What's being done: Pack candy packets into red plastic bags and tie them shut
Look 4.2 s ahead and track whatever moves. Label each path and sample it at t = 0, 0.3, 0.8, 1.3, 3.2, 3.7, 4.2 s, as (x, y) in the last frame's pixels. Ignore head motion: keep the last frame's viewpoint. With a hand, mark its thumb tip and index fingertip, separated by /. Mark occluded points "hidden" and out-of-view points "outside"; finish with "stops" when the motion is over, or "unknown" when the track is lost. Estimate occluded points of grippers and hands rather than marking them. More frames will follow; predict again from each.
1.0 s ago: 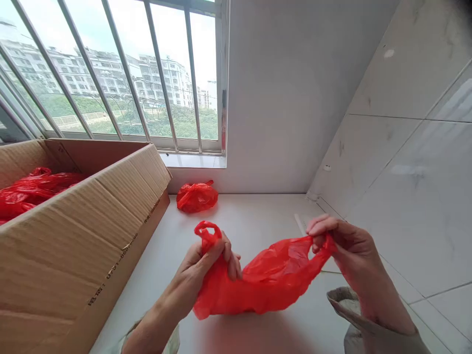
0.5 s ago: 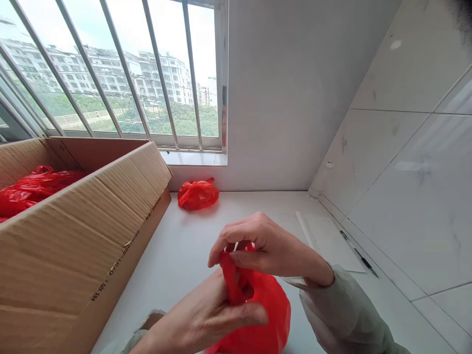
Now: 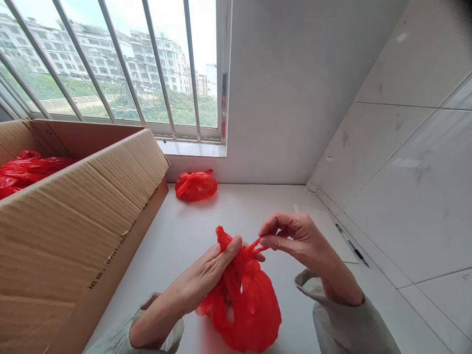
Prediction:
filled red plastic bag: (245, 303) (225, 299) (248, 298) (250, 313) (197, 247) (178, 220) (180, 223)
right hand: (259, 245)/(262, 247) (261, 319)/(258, 338) (248, 276)/(232, 254) (238, 271)/(239, 275) (210, 217)/(199, 223) (190, 228)/(186, 212) (195, 231)/(192, 222)

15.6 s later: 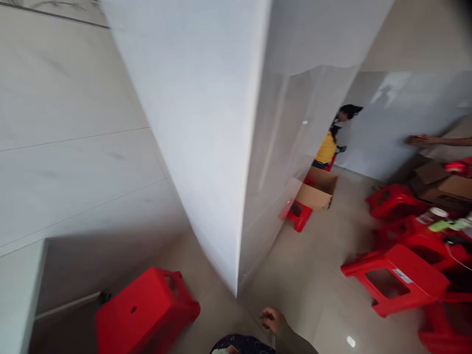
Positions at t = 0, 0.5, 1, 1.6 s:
right hand: (262, 323)/(261, 320) (337, 240)/(333, 240) (328, 170)/(325, 173) (297, 175)/(300, 171)

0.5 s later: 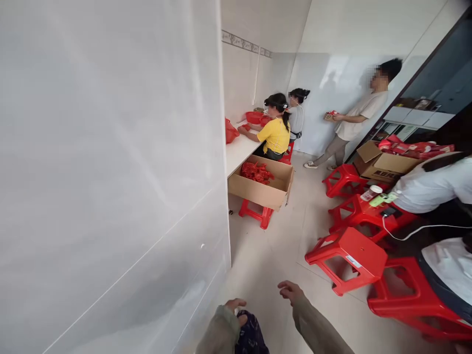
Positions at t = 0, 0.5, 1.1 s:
left hand: (242, 320)/(243, 306) (260, 189)/(259, 189) (250, 166)/(248, 161)
right hand: (282, 292)/(279, 288) (277, 175)/(275, 179) (253, 177)/(256, 171)

